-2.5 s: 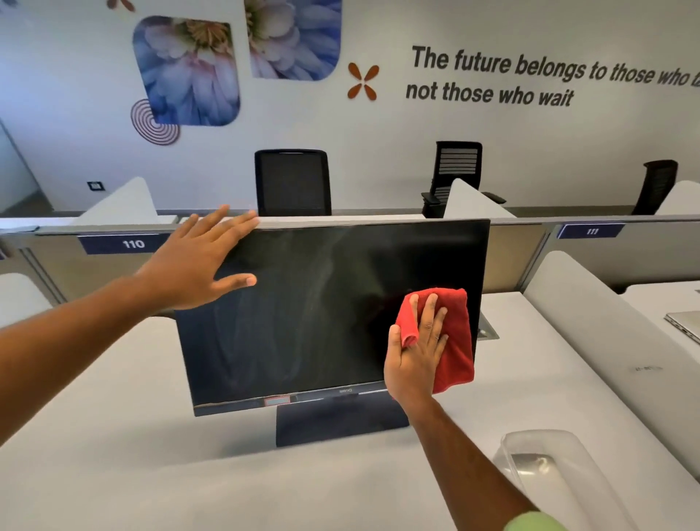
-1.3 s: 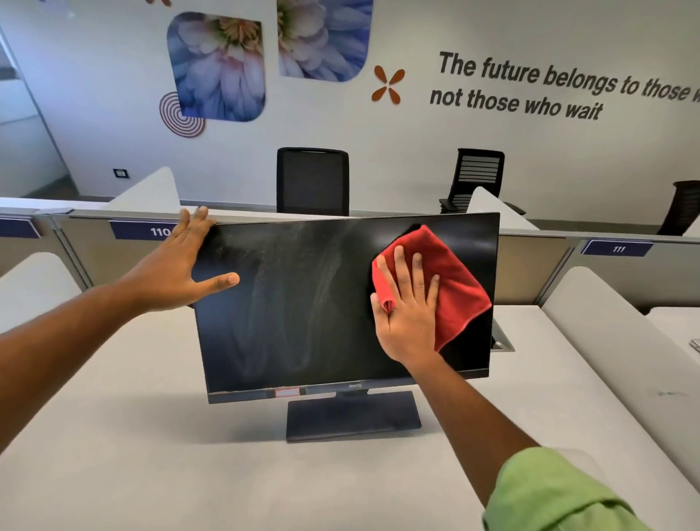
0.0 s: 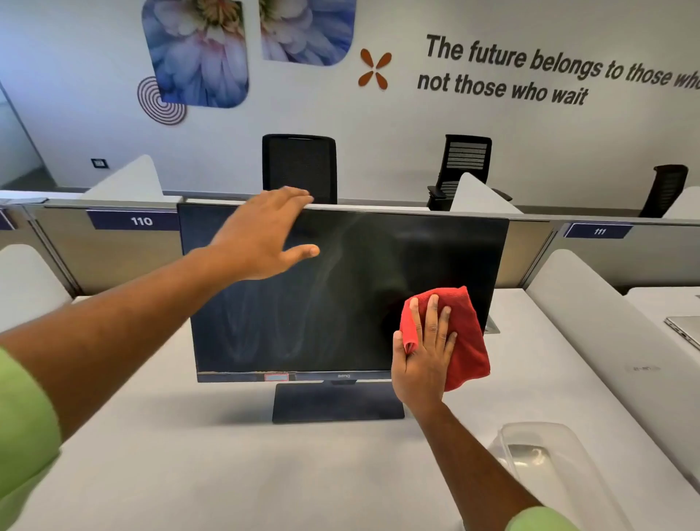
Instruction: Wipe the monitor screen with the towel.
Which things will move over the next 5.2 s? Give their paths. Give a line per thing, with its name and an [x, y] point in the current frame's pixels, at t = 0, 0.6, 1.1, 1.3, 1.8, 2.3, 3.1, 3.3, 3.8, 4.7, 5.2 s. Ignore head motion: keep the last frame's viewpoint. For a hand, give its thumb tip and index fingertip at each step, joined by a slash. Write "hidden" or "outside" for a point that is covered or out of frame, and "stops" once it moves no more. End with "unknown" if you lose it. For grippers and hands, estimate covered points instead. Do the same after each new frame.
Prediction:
red towel: [448, 335] [407, 370] [422, 364] [409, 364] [403, 375] [428, 290] [387, 298] [454, 239] [463, 240] [436, 362] [363, 383]
left hand: [318, 248]/[309, 196] [358, 256]/[348, 203] [367, 268]/[345, 202] [367, 271]/[344, 202] [364, 274]/[345, 203] [332, 277]/[343, 203] [333, 273]/[343, 204] [332, 270]/[345, 204] [332, 271]/[346, 204] [334, 271]/[346, 204] [336, 266]/[347, 201]
right hand: [403, 330]/[429, 303] [357, 366]/[382, 338] [376, 350]/[413, 327] [362, 375]/[373, 341] [354, 383]/[371, 350] [372, 290]/[398, 255] [337, 318]/[334, 281] [409, 240]/[422, 206] [416, 241]/[434, 205] [415, 336]/[445, 329] [341, 366]/[366, 346]

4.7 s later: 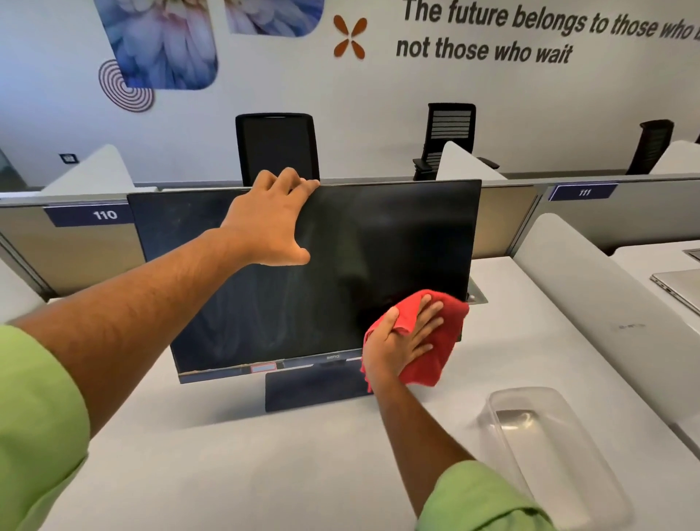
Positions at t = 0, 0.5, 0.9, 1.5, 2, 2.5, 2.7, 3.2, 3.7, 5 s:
red towel: [421, 337] [347, 364] [331, 368] [262, 349] [232, 285] [270, 311] [278, 319] [283, 314] [283, 271] [284, 241]
left hand: [305, 252]/[313, 180] [307, 247]/[313, 176] [297, 292]/[281, 259] [194, 308]/[216, 307] [283, 269]/[260, 227] [299, 298]/[282, 254] [288, 310]/[297, 293] [313, 320]/[299, 280] [321, 278]/[310, 234] [322, 239]/[301, 194]
right hand: [398, 313]/[428, 303] [324, 349]/[349, 327] [360, 320]/[330, 324] [344, 272]/[330, 265] [334, 221]/[338, 171] [331, 220]/[338, 173] [330, 220]/[340, 174] [328, 216]/[338, 175] [334, 203]/[339, 175] [344, 200]/[336, 181]

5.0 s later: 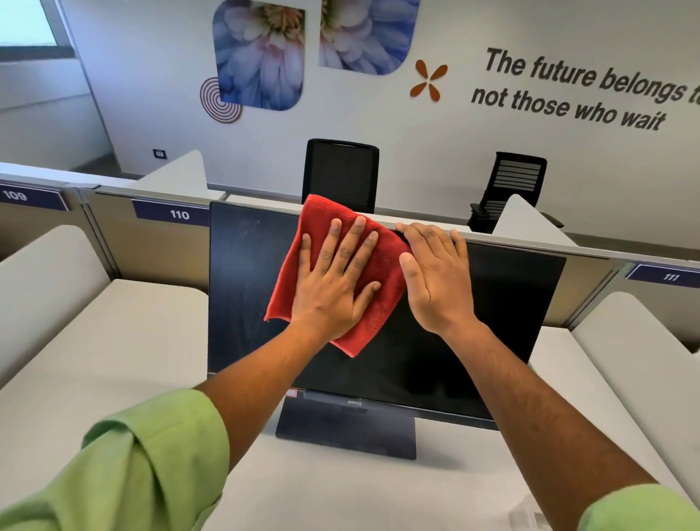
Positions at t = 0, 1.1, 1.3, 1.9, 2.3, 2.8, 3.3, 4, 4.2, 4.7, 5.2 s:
red towel: [338, 275] [249, 258] [258, 260] [353, 286] [337, 283] [257, 256] [254, 295] [252, 358] [248, 327] [268, 271] [295, 377]
left hand: [376, 280]/[365, 232] [280, 250]/[251, 209] [294, 247]/[261, 209] [405, 294]/[396, 245] [376, 292]/[364, 242] [288, 245]/[255, 204] [275, 276]/[234, 253] [267, 344]/[223, 332] [268, 305]/[224, 292] [310, 257]/[270, 222] [331, 368]/[296, 333]
right hand: [409, 249]/[403, 226] [404, 255]/[401, 229] [402, 254]/[401, 229] [401, 256]/[401, 228] [401, 255]/[401, 227] [399, 257]/[401, 227] [398, 258]/[400, 228] [401, 262]/[402, 231] stops

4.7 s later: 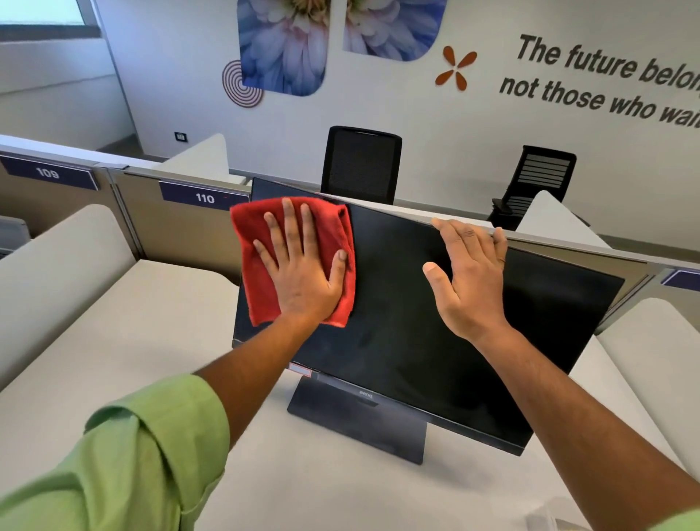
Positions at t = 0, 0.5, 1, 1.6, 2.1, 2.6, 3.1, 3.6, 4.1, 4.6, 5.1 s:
red towel: [295, 259] [316, 367] [273, 343] [371, 423] [384, 428] [405, 426] [383, 428] [382, 440] [384, 409] [409, 395] [437, 375]
left hand: [338, 247]/[300, 210] [353, 359]/[319, 323] [284, 320]/[241, 320] [434, 413]/[369, 380] [424, 397]/[393, 388] [385, 372]/[394, 369] [351, 355]/[377, 364] [337, 408]/[319, 377] [358, 441]/[347, 379] [394, 412]/[380, 406] [399, 389]/[390, 369]
right hand: [430, 258]/[436, 222] [431, 260]/[438, 222] [428, 259]/[436, 223] [430, 262]/[437, 224] [434, 259]/[436, 223] [436, 309]/[435, 281] [419, 381]/[398, 369] [418, 406]/[420, 385] [406, 435]/[405, 393] [439, 374]/[452, 354] [447, 347]/[489, 323]

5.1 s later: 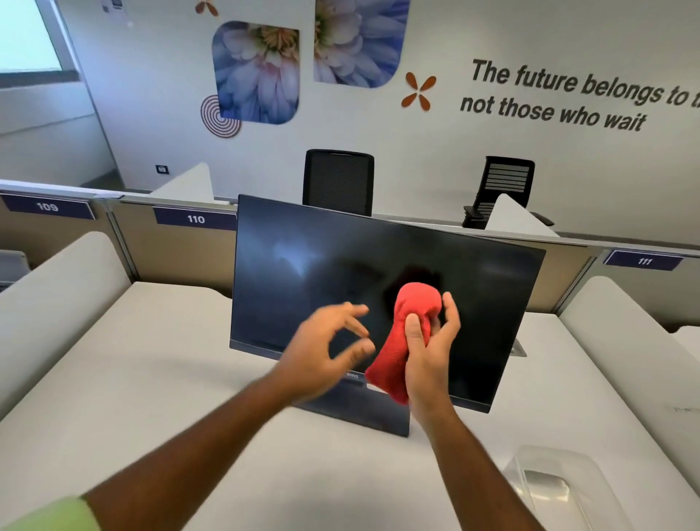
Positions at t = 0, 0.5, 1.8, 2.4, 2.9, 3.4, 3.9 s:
red towel: [405, 339] [446, 267] [422, 257] [389, 251] [421, 262] [406, 289] [374, 318]
black computer monitor: [376, 304] [373, 301] [364, 298] stops
left hand: [371, 345]/[365, 335] [313, 204]/[299, 218] [294, 190]/[306, 211] [303, 197]/[306, 207] stops
right hand: [410, 315]/[442, 293] [426, 268]/[443, 236] [415, 251]/[436, 227] [363, 247]/[388, 220] [404, 260]/[425, 232] [391, 287]/[415, 266] [372, 332]/[375, 298]

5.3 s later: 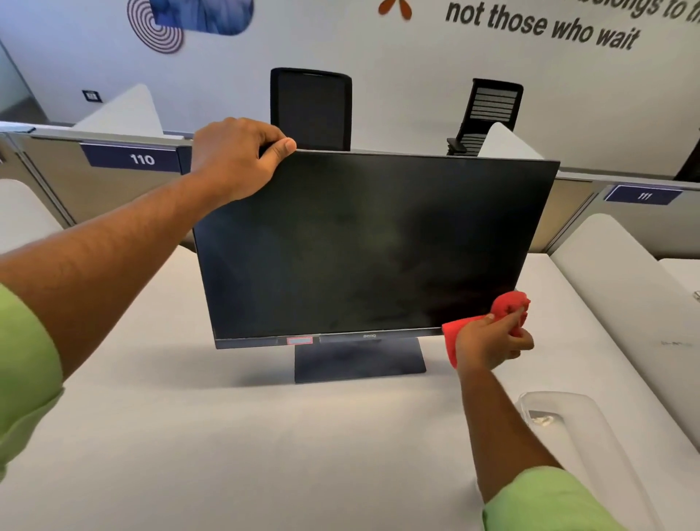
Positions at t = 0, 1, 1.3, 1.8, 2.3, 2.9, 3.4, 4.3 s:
red towel: [485, 326] [374, 360] [323, 369] [240, 378] [246, 390] [330, 332] [309, 325] [343, 234]
left hand: [292, 132]/[286, 135] [295, 134]/[288, 136] [293, 134]/[287, 142] [291, 134]/[285, 149] [291, 136]/[287, 146] [280, 276]/[264, 242] [301, 330]/[299, 328] [149, 107]/[144, 109]
right hand: [494, 313]/[518, 312] [372, 354]/[397, 329] [320, 352]/[352, 329] [226, 366]/[257, 333] [237, 371]/[229, 344] [353, 323]/[331, 305] [382, 293]/[397, 245] [349, 234]/[359, 219]

